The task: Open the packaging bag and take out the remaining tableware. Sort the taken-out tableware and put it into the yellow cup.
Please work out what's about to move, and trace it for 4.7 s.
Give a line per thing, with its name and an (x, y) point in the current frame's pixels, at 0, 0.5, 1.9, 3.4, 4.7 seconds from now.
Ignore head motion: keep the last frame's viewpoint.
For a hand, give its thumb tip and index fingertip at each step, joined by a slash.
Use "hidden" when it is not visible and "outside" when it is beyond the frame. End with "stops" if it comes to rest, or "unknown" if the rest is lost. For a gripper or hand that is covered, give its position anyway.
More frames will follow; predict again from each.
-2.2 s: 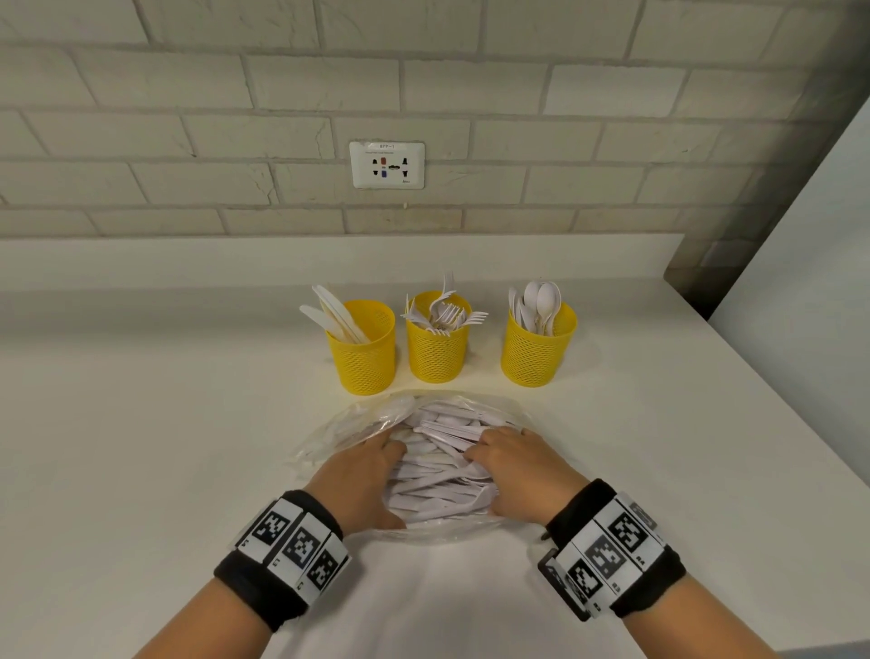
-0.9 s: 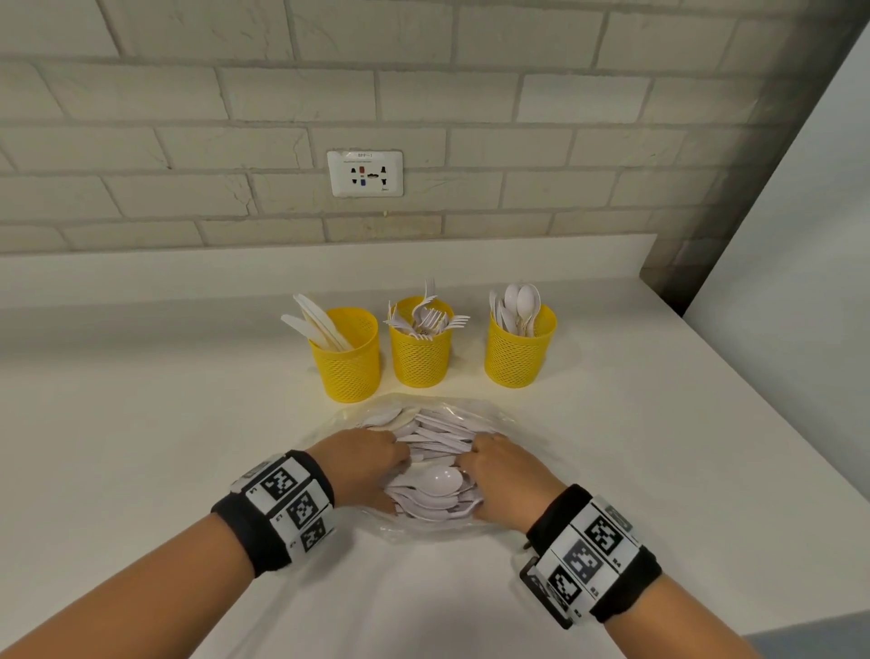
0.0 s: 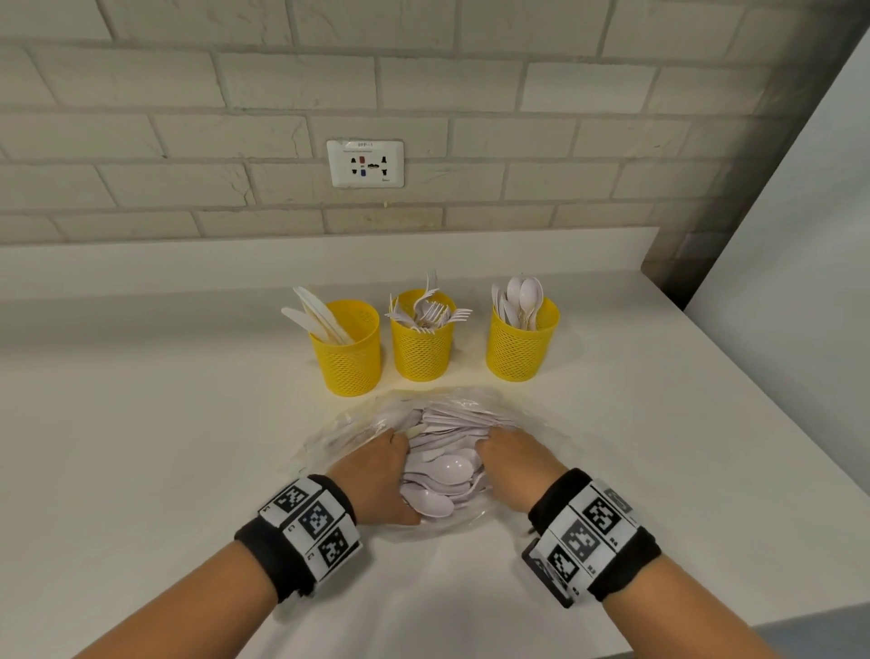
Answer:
clear plastic bag: (428, 461) (427, 460) (432, 463) (433, 459) (408, 492)
bunch of white plastic cutlery: (440, 476) (441, 475) (422, 473) (401, 430) (348, 344)
left hand: (431, 510)/(412, 447) (441, 507)/(420, 449) (416, 516)/(413, 472) (413, 471)/(412, 431) (392, 335)/(389, 326)
right hand: (490, 462)/(484, 449) (492, 476)/(483, 449) (436, 485)/(433, 437) (461, 486)/(451, 464) (397, 379)/(395, 386)

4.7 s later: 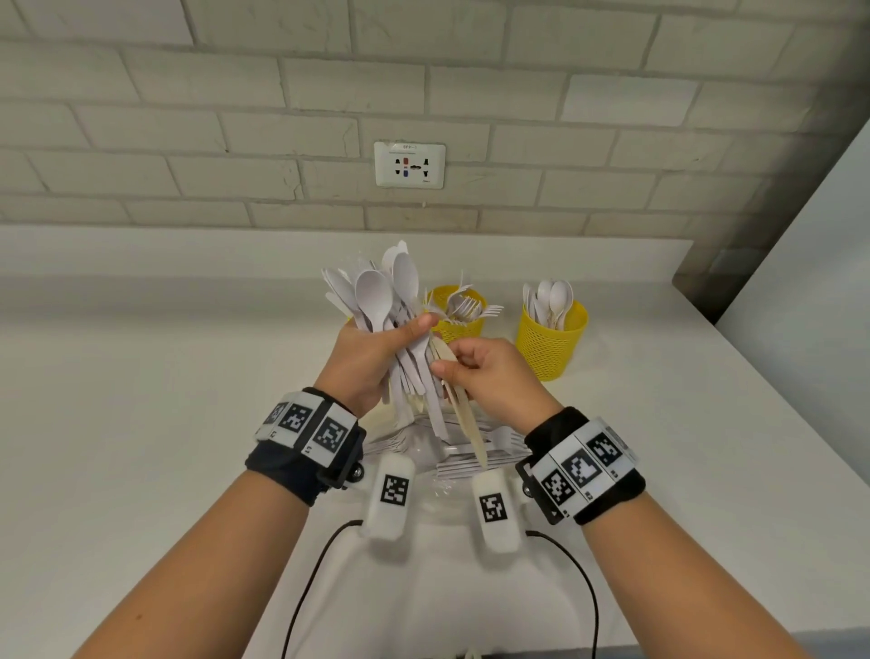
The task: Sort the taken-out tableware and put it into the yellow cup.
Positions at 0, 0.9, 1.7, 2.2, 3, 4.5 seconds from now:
bunch of white plastic cutlery: (390, 326) (314, 315) (372, 326) (399, 326) (426, 338) (429, 339)
cream plastic knife: (458, 397) (396, 241) hidden hidden (383, 290) (383, 290)
white plastic spoon: hidden (333, 291) (398, 297) (428, 299) (569, 233) (553, 297)
white plastic spoon: hidden hidden hidden (397, 325) (424, 327) (448, 301)
left hand: (432, 319)/(428, 313) (341, 300)/(340, 295) (409, 334)/(400, 312) (434, 344)/(427, 327) (452, 336)/(444, 330) (457, 342)/(450, 331)
right hand: (432, 362)/(430, 369) (401, 249)/(384, 224) (380, 287)/(405, 293) (431, 286)/(428, 279) (590, 222)/(585, 199) (445, 287)/(461, 293)

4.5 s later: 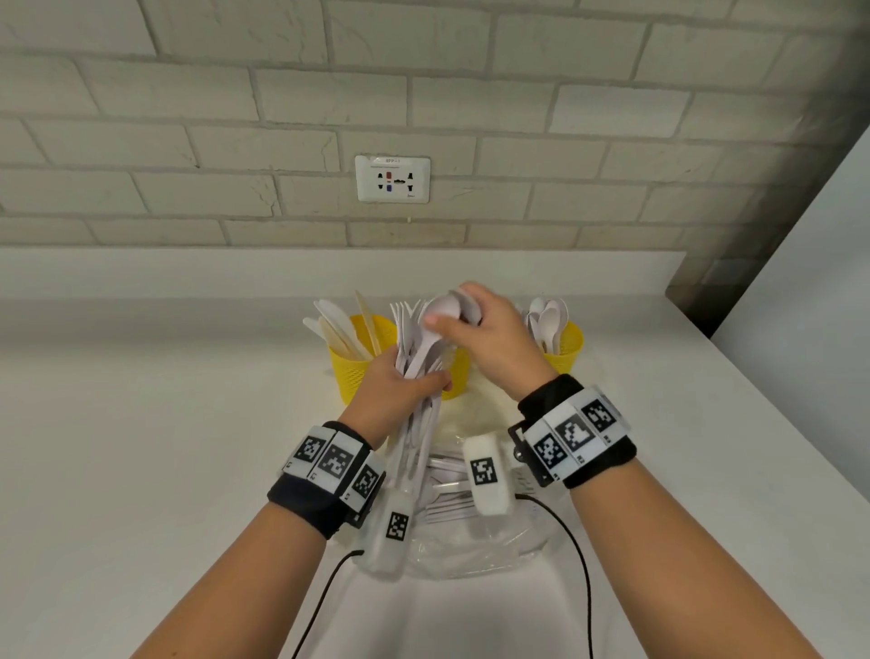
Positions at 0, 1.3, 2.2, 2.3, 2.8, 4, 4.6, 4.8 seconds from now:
bunch of white plastic cutlery: (415, 370) (390, 354) (365, 365) (360, 366) (317, 365) (369, 342) (368, 347) (366, 349)
white plastic spoon: (434, 333) (551, 339) stops
white plastic knife: hidden (418, 319) (399, 326) (401, 311) (381, 281) hidden hidden hidden
pair of white plastic forks: hidden hidden hidden hidden hidden (414, 348) (448, 293) (439, 294)
left hand: (445, 373)/(438, 360) (425, 345)/(425, 332) (397, 356)/(403, 342) (392, 357)/(396, 346) (344, 352)/(350, 359) (400, 326)/(405, 329) (404, 341)/(396, 352) (403, 341)/(395, 351)
right hand: (430, 316)/(448, 322) (413, 317)/(407, 323) (393, 306)/(389, 311) (399, 287)/(393, 291) (382, 252)/(374, 243) (423, 300)/(416, 297) (469, 250)/(460, 247) (456, 256)/(449, 252)

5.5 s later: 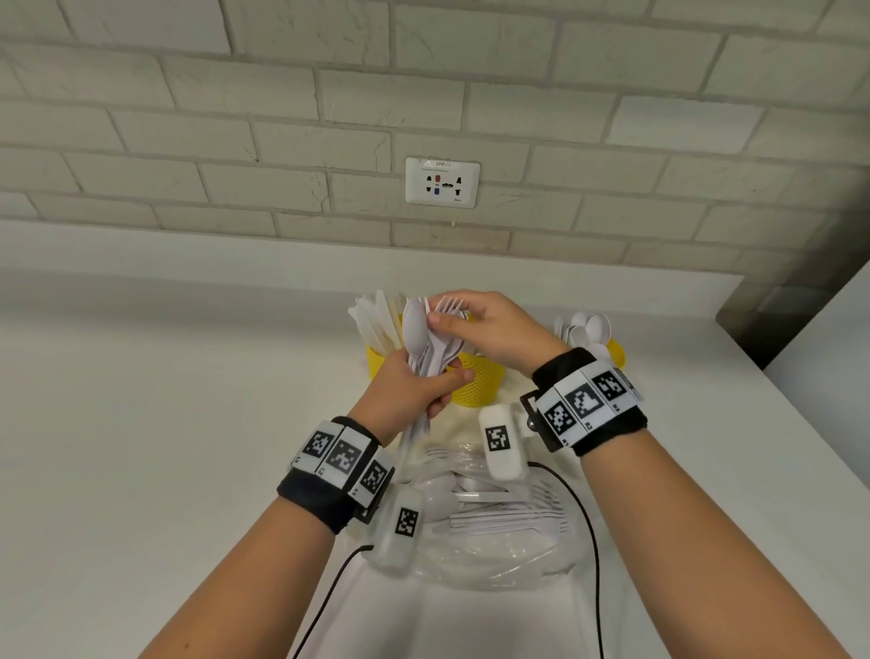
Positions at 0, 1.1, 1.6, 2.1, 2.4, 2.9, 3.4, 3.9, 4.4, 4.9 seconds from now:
white plastic fork: (446, 326) (473, 318) hidden hidden hidden hidden hidden hidden hidden hidden
small bunch of white plastic spoons: hidden (425, 330) (443, 319) (488, 290) (483, 291) (551, 280) (633, 294) (625, 294) (601, 327) (601, 343)
white plastic knife: hidden hidden hidden (438, 335) (447, 345) (460, 360) (395, 246) (413, 307) (396, 317) (378, 326)
left hand: (471, 370)/(453, 376) (444, 349)/(433, 362) (461, 341)/(448, 361) (452, 337)/(459, 353) (453, 348)/(446, 358) (485, 355)/(482, 375) (400, 241)/(412, 263) (425, 302)/(428, 300) (438, 301)/(432, 267) (446, 503)/(424, 514)
right hand: (431, 316)/(424, 315) (478, 319)/(483, 319) (436, 306)/(434, 316) (512, 243)/(483, 257) (434, 304)/(445, 277) (554, 249)/(551, 243) (630, 263)/(627, 271) (593, 282)/(611, 281) (597, 321)/(587, 312) (491, 393)/(486, 403)

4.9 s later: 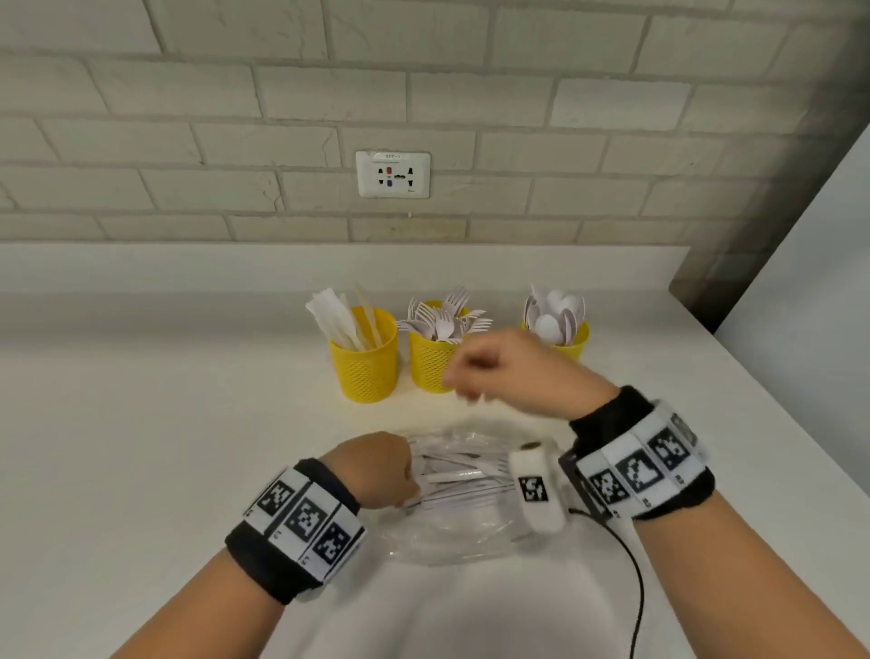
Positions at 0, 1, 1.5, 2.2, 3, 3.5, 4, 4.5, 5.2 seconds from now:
clear plastic bag: (449, 495) (442, 483) (444, 481) (446, 468) (443, 460) (439, 461) (434, 465) (433, 475) (436, 477)
bunch of white plastic cutlery: (455, 476) (445, 477) (461, 469) (466, 457) (460, 459) (455, 454) (448, 460) (441, 460) (440, 460)
left hand: (415, 485)/(393, 498) (386, 479)/(388, 456) (450, 492)/(437, 449) (475, 507)/(443, 435) (454, 503)/(422, 435) (444, 512)/(420, 443) (439, 512)/(427, 428) (428, 483)/(414, 455) (416, 466)/(401, 447)
right hand: (445, 373)/(441, 383) (517, 461)/(508, 456) (494, 457)/(488, 450) (491, 477)/(487, 442) (499, 447)/(501, 428) (499, 435)/(484, 391) (472, 449)/(467, 409) (475, 473)/(472, 462) (467, 459)/(456, 429)

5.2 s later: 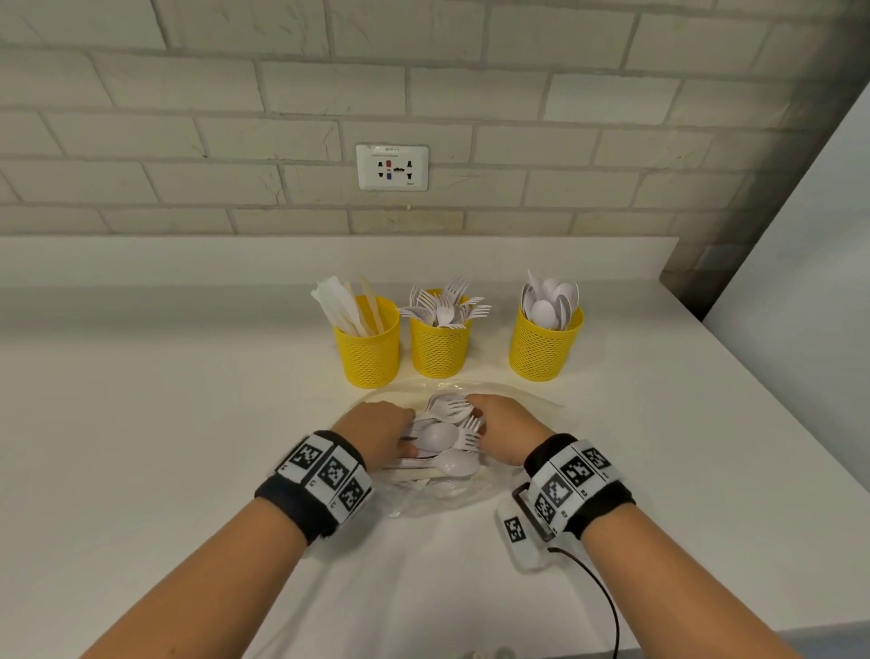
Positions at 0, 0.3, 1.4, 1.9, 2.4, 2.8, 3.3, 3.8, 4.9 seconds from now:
clear plastic bag: (440, 451) (440, 453) (454, 451) (458, 455) (452, 462) (439, 470) stops
bunch of white plastic cutlery: (443, 438) (444, 440) (463, 441) (467, 445) (450, 425) (408, 351) (397, 323) (392, 328) (360, 296)
left hand: (420, 445)/(404, 428) (435, 478)/(415, 418) (441, 490)/(432, 438) (449, 489)/(440, 434) (433, 476)/(446, 428) (438, 390)/(434, 357) (437, 341)/(430, 322) (445, 351)/(430, 325) (402, 311)/(396, 300)
right hand: (469, 438)/(457, 411) (477, 435)/(471, 423) (505, 405)/(483, 391) (514, 405)/(489, 381) (503, 397)/(488, 380) (475, 460)/(473, 424) (394, 419)/(390, 367) (395, 416)/(397, 401) (385, 378)/(383, 361)

